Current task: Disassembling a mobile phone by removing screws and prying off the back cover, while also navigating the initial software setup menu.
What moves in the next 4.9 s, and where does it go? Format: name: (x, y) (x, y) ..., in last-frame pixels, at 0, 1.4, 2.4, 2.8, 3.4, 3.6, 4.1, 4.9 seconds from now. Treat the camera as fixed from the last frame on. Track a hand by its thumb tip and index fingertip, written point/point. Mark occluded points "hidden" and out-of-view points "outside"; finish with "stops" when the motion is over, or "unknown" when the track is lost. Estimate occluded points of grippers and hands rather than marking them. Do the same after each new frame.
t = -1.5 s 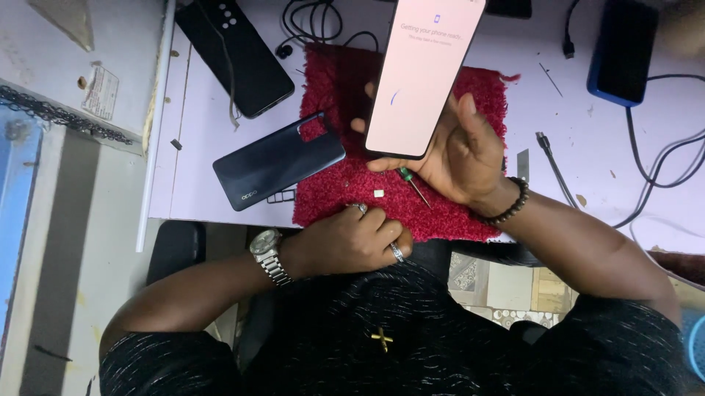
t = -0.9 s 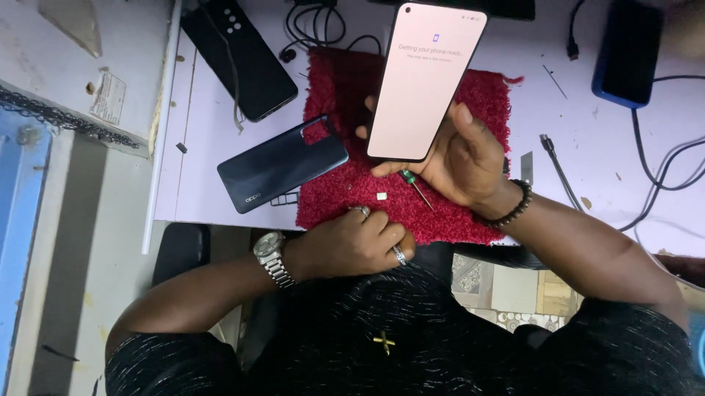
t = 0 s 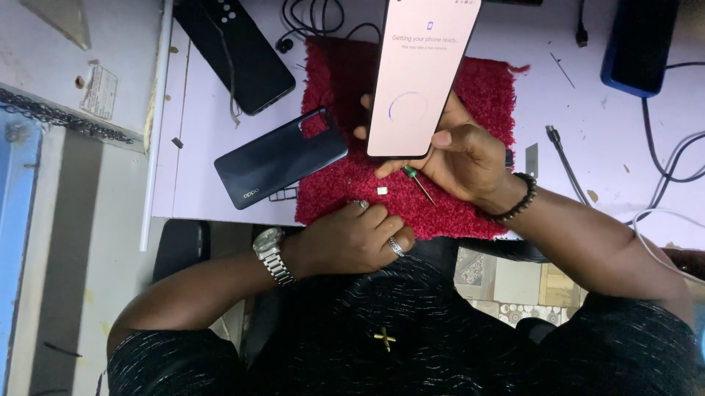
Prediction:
smartphone with lit screen: (420, 73) (410, 81) (404, 83) (404, 87) (409, 106) (409, 123) (419, 81) (416, 90)
left hand: (406, 234)/(395, 235) (413, 237)/(394, 237) (415, 247)/(405, 236) (419, 227)/(413, 188) (408, 215)/(435, 213) (407, 218)/(436, 212) (404, 212)/(435, 204) (410, 200)/(399, 152)
right hand: (431, 145)/(399, 70) (423, 146)/(395, 72) (436, 128)/(394, 73) (429, 138)/(385, 84) (398, 181)/(428, 79) (403, 189)/(447, 90) (425, 144)/(406, 77) (423, 166)/(413, 84)

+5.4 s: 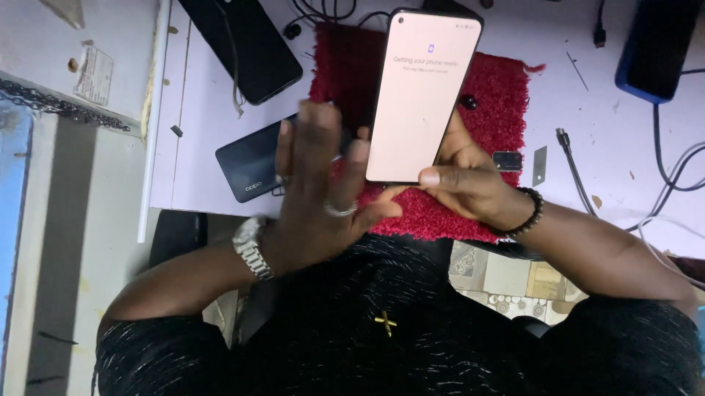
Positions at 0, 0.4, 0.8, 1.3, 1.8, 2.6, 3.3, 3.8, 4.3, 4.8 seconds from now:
smartphone with lit screen: (420, 98) (392, 126) (394, 127) (393, 126) (393, 127) (397, 125) (394, 128) (394, 124) stops
left hand: (408, 207)/(356, 151) (378, 187)/(358, 114) (368, 185)/(358, 111) (368, 187)/(360, 115) (365, 192)/(357, 112) (363, 190)/(363, 112) (366, 191)/(361, 117) (356, 182)/(356, 115) (374, 188)/(357, 113) (355, 176)/(355, 112)
right hand: (424, 178)/(417, 90) (403, 197)/(391, 114) (401, 196)/(394, 109) (412, 201)/(394, 108) (412, 199)/(395, 108) (405, 193)/(392, 111) (402, 195)/(393, 116) (416, 200)/(399, 110) (419, 197)/(400, 106) (408, 193)/(397, 107)

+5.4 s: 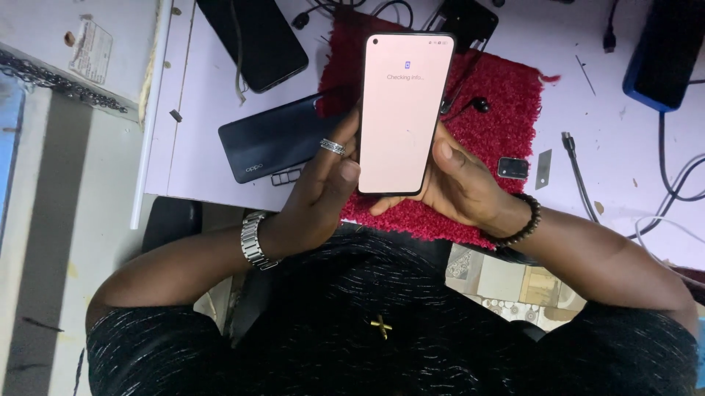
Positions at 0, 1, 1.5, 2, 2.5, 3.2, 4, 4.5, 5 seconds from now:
left hand: (354, 168)/(365, 102) (347, 170)/(368, 102) (348, 177)/(364, 103) (348, 176)/(365, 105) (349, 178)/(364, 104) (352, 176)/(367, 103) (353, 180)/(366, 106) (356, 181)/(368, 107) (376, 193)/(360, 106)
right hand: (437, 148)/(393, 101) (457, 132)/(390, 101) (458, 134)/(388, 99) (455, 140)/(390, 104) (454, 139)/(390, 102) (458, 140)/(391, 102) (453, 142)/(391, 106) (442, 159)/(395, 106) (412, 199)/(389, 138)

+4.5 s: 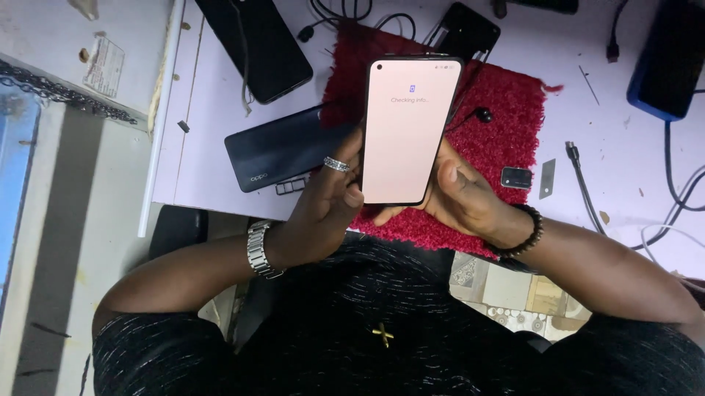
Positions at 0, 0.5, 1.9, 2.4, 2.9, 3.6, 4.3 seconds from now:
smartphone with lit screen: (407, 131) (405, 137) (420, 99) (420, 103) (419, 105) (423, 99) (424, 99)
left hand: (358, 192)/(370, 119) (378, 204)/(363, 118) (397, 221)/(345, 117) (396, 223)/(348, 120) (396, 224)/(347, 120) (394, 228)/(343, 125) (394, 230)/(341, 132)
right hand: (443, 169)/(397, 117) (414, 208)/(392, 148) (455, 156)/(398, 104) (448, 163)/(399, 107) (443, 169)/(407, 119) (445, 159)/(405, 119) (446, 158)/(410, 115)

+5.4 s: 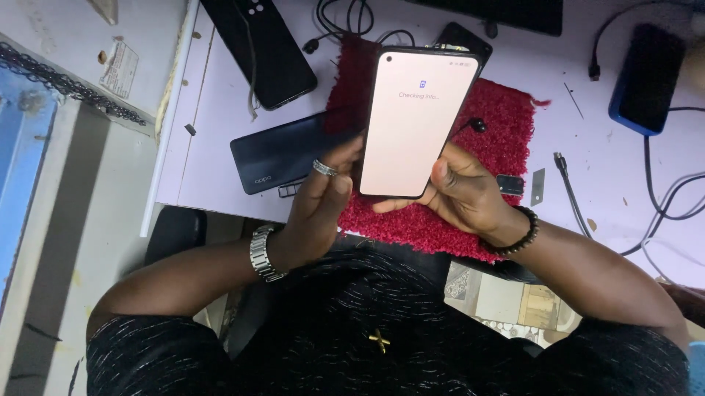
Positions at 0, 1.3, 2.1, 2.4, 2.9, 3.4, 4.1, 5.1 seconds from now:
smartphone with lit screen: (413, 123) (403, 134) stops
left hand: (343, 183)/(362, 136) (355, 163)/(372, 155) (353, 163)/(370, 150) (356, 165)/(371, 157) (355, 165)/(372, 162) (356, 165)/(371, 161) (353, 165)/(370, 152) (353, 165)/(370, 153)
right hand: (438, 159)/(397, 135) (434, 190)/(425, 139) (435, 195)/(415, 148) (457, 181)/(467, 102) (456, 210)/(421, 153) (467, 181)/(477, 98) (468, 212)/(425, 162) (461, 215)/(450, 140)

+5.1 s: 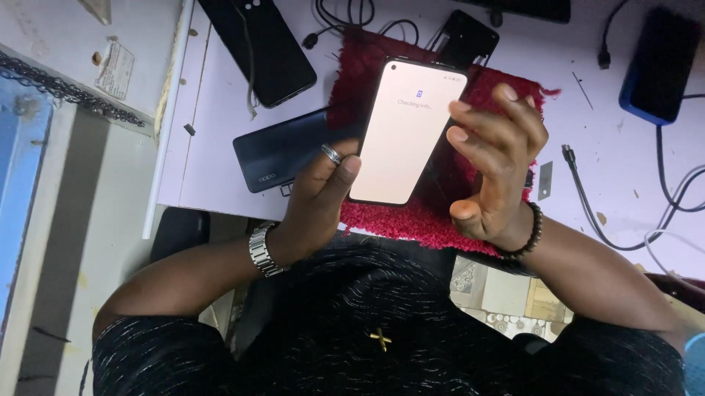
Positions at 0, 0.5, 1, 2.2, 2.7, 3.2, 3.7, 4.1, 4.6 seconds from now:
right hand: (465, 213)/(452, 135) (459, 233)/(419, 169) (458, 234)/(428, 171) (473, 214)/(426, 166) (471, 220)/(425, 169) (494, 103)/(445, 121) (500, 113)/(442, 129) (471, 131)/(434, 152) (440, 141)/(439, 165)

